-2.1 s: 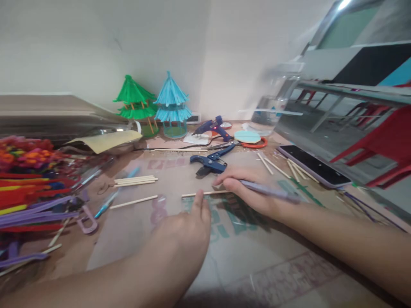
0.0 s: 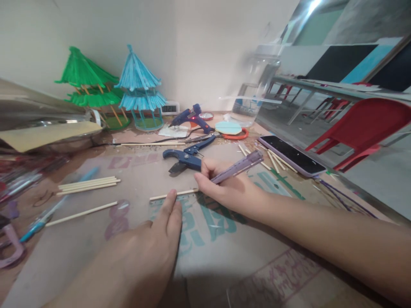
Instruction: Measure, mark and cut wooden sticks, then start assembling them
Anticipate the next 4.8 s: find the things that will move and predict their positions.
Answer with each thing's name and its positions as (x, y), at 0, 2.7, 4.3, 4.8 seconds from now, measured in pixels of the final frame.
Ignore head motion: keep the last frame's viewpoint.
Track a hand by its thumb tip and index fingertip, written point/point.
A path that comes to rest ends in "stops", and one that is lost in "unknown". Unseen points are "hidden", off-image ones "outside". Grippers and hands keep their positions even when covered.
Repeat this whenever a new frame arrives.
purple pen: (236, 168) (130, 251) hidden hidden
tan paper sheet: (48, 134) (48, 134) hidden (41, 127)
right hand: (194, 176)/(209, 184) (165, 258)/(133, 211) (181, 211)/(167, 208) (197, 169)/(188, 150)

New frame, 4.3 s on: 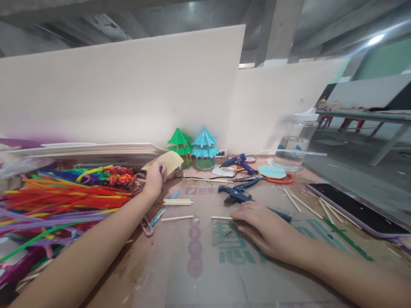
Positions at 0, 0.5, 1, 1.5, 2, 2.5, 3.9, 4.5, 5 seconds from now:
blue cutting pliers: (240, 195) (240, 195) (240, 195) (240, 195) (244, 193) (251, 179) (276, 175) (268, 179) (272, 185)
tan paper sheet: hidden (173, 165) (168, 160) (162, 155) (146, 164) stops
wooden stick: (230, 218) (230, 218) (230, 218) (230, 218) (230, 218) (230, 218) (254, 214) (224, 145) (229, 164)
right hand: (242, 225)/(231, 221) (251, 199)/(243, 184) (247, 209)/(243, 189) (247, 208)/(242, 192) (250, 206)/(250, 197) (254, 196)/(248, 195) (255, 190)/(251, 185) (246, 206)/(239, 195) (244, 211)/(239, 201)

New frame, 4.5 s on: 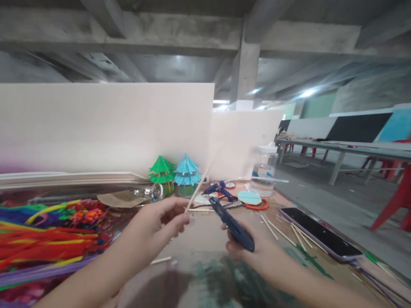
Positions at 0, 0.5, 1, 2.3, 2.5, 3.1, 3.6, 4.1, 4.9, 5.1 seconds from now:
blue cutting pliers: (231, 224) (232, 226) (232, 229) (231, 234) (230, 234) (230, 232) (229, 232) (222, 249) (223, 250) (222, 247)
wooden stick: (199, 186) (199, 207) (198, 207) (222, 214) (222, 212) (220, 211) (215, 213) (199, 244) (198, 250) (199, 246)
left hand: (190, 215)/(194, 212) (208, 234)/(199, 236) (202, 235)/(197, 234) (198, 242)/(203, 242) (198, 242)/(203, 240) (196, 240)/(198, 245) (196, 243)/(200, 242) (200, 252)/(211, 223) (208, 258)/(220, 230) (208, 255)/(220, 228)
right hand: (226, 244)/(220, 231) (225, 250)/(220, 238) (224, 251)/(221, 239) (223, 262)/(220, 241) (223, 261)/(220, 242) (223, 260)/(224, 244) (224, 260)/(227, 250) (222, 282)/(226, 271) (225, 286)/(239, 282) (223, 278)/(237, 277)

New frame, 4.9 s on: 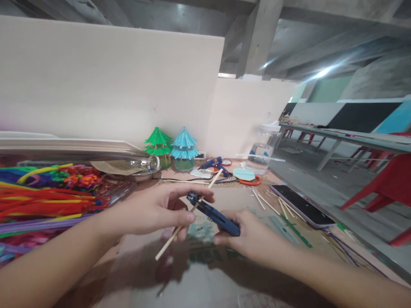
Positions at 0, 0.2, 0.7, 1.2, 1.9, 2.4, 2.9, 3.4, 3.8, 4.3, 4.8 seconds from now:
blue cutting pliers: (213, 214) (213, 211) (214, 210) (215, 204) (216, 204) (214, 203) (192, 244) (197, 242) (199, 244) (196, 244) (195, 242)
wooden stick: (190, 213) (192, 210) (192, 211) (193, 207) (193, 206) (187, 199) (202, 200) hidden hidden hidden hidden
left hand: (200, 218)/(213, 196) (200, 216)/(213, 195) (202, 221)/(212, 196) (203, 217)/(211, 188) (200, 214)/(211, 188) (196, 206)/(208, 175) (214, 203)/(220, 192) (210, 181)/(222, 172) (160, 194)/(175, 193) (188, 186)/(189, 179) (188, 186)/(187, 178)
right hand: (212, 242)/(225, 238) (211, 235)/(224, 235) (214, 234)/(220, 236) (213, 222)/(219, 220) (214, 224)/(229, 225) (214, 217)/(216, 215) (215, 238)/(206, 222) (217, 240)/(210, 225) stops

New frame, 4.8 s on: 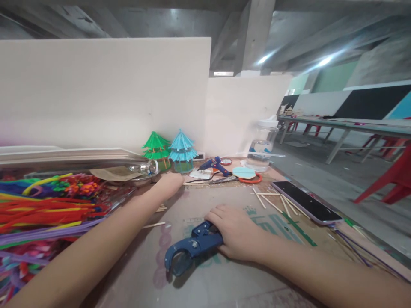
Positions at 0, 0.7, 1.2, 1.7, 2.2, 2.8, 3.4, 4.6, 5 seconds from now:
blue cutting pliers: (194, 246) (213, 195) (216, 195) (215, 198) (214, 198) (214, 198) (212, 199) (205, 212) (204, 207)
wooden stick: (196, 183) (187, 168) (204, 178) (204, 180) (204, 180) (201, 182) (194, 185) (185, 203) (179, 197)
left hand: (187, 188)/(186, 180) (182, 183)/(188, 186) (185, 194)/(190, 202) (184, 196)/(190, 206) (181, 195)/(194, 192) (181, 194)/(190, 197) (186, 197)/(188, 180) (199, 214)/(200, 208) (197, 206)/(195, 184)
right hand: (215, 240)/(208, 229) (209, 210)/(208, 205) (209, 214)/(208, 207) (206, 218)/(207, 211) (208, 218)/(209, 214) (208, 217)/(211, 217) (208, 219)/(215, 221) (207, 225)/(207, 217) (208, 224)/(216, 225)

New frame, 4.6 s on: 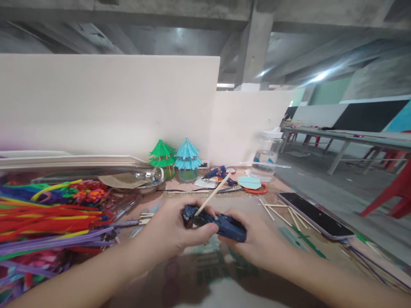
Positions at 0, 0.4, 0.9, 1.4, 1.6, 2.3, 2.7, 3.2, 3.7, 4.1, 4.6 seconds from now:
blue cutting pliers: (215, 222) (214, 217) (215, 215) (215, 212) (215, 212) (215, 213) (213, 230) (194, 267) (198, 272) stops
wooden stick: (198, 212) (192, 206) (187, 211) (188, 208) (187, 210) (188, 212) (166, 197) (215, 222) hidden hidden hidden
left hand: (214, 225)/(214, 218) (213, 217)/(207, 193) (201, 215)/(213, 189) (203, 212)/(211, 189) (202, 212)/(210, 189) (206, 213)/(210, 186) (188, 199)/(197, 183) (235, 211)/(247, 208) (188, 192)/(194, 189) (166, 207)/(177, 213) (182, 195)/(182, 189)
right hand: (219, 236)/(217, 227) (219, 235)/(226, 237) (219, 240)/(231, 243) (221, 236)/(229, 241) (222, 234)/(228, 240) (219, 232)/(228, 237) (229, 239)/(220, 230) (222, 258)/(212, 240) (220, 252)/(216, 245) stops

